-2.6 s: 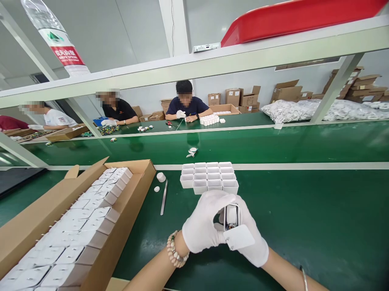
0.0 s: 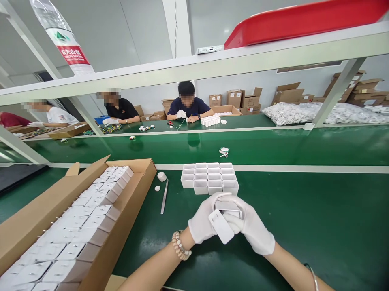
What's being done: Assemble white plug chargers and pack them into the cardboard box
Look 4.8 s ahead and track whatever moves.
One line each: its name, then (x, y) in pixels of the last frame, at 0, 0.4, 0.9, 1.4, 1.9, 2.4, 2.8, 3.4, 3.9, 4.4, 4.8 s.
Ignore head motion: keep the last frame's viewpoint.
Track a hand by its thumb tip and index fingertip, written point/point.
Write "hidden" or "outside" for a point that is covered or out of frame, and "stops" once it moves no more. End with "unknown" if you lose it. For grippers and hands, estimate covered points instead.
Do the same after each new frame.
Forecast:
white plug charger with wired lid: (227, 215) (227, 213) (226, 217) (226, 215) (228, 217) (220, 211) (226, 200) (231, 200) (229, 201) (230, 204) (219, 212)
left hand: (234, 211)/(234, 196) (235, 218)/(232, 194) (237, 224)/(237, 198) (234, 217)/(230, 193) (237, 225)/(234, 195) (228, 206)/(229, 194) (232, 206)/(236, 201) (219, 192)/(237, 190) (218, 192)/(236, 199) (232, 208)/(231, 194) (222, 207)/(221, 201)
right hand: (221, 217)/(219, 202) (222, 213)/(217, 200) (225, 220)/(218, 210) (223, 217)/(216, 203) (224, 213)/(217, 206) (229, 207)/(213, 197) (227, 204)/(220, 217) (245, 190)/(231, 235) (239, 194)/(222, 226) (223, 211)/(221, 196) (219, 218)/(212, 204)

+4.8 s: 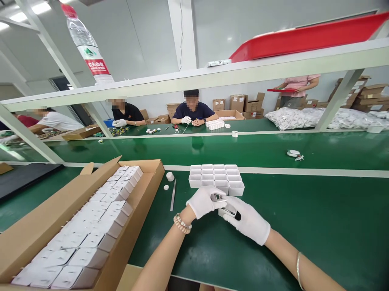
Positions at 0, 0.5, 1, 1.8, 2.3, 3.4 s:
white plug charger with wired lid: (227, 208) (222, 209) (222, 211) (256, 249) (280, 243) (263, 253)
left hand: (229, 203)/(228, 198) (209, 198)/(213, 195) (214, 189)/(216, 192) (213, 185)/(217, 182) (215, 183)/(215, 181) (262, 265)/(270, 255)
right hand: (227, 214)/(220, 200) (228, 225)/(215, 204) (226, 217)/(218, 202) (262, 264)/(251, 238) (272, 257)/(266, 229) (269, 256)/(269, 243)

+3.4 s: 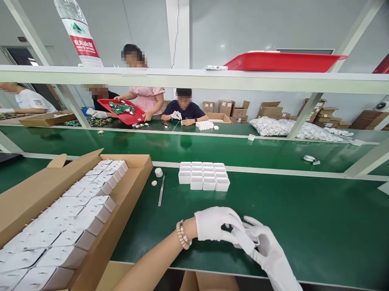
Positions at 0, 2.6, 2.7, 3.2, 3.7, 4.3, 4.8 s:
white plug charger with wired lid: (244, 238) (241, 212) (241, 213) (247, 221) (244, 217) (240, 211) (245, 209)
left hand: (243, 248)/(250, 239) (236, 198)/(231, 199) (236, 199)/(231, 201) (242, 240)/(246, 212) (249, 230)/(248, 221) (232, 209)/(235, 200) unknown
right hand: (248, 241)/(249, 230) (243, 209)/(239, 204) (238, 212)/(236, 207) (242, 220)/(245, 212) (244, 219)/(246, 208) (250, 214)/(251, 208) (256, 208)/(250, 204)

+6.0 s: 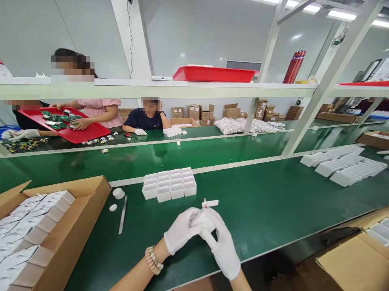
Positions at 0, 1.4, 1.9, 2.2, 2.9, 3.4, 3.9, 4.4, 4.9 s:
white plug charger with wired lid: (205, 219) (214, 215) (212, 224) (209, 223) (249, 214) stops
left hand: (207, 226)/(206, 217) (208, 217)/(205, 208) (211, 238)/(208, 221) (210, 235)/(207, 218) (197, 214)/(197, 209) stops
right hand: (207, 223)/(207, 211) (209, 217)/(209, 210) (208, 229)/(213, 221) (226, 241)/(226, 221) (255, 222)/(243, 210) (241, 210)/(237, 207) (259, 214)/(250, 211) (257, 215)/(250, 207) (257, 222)/(253, 217)

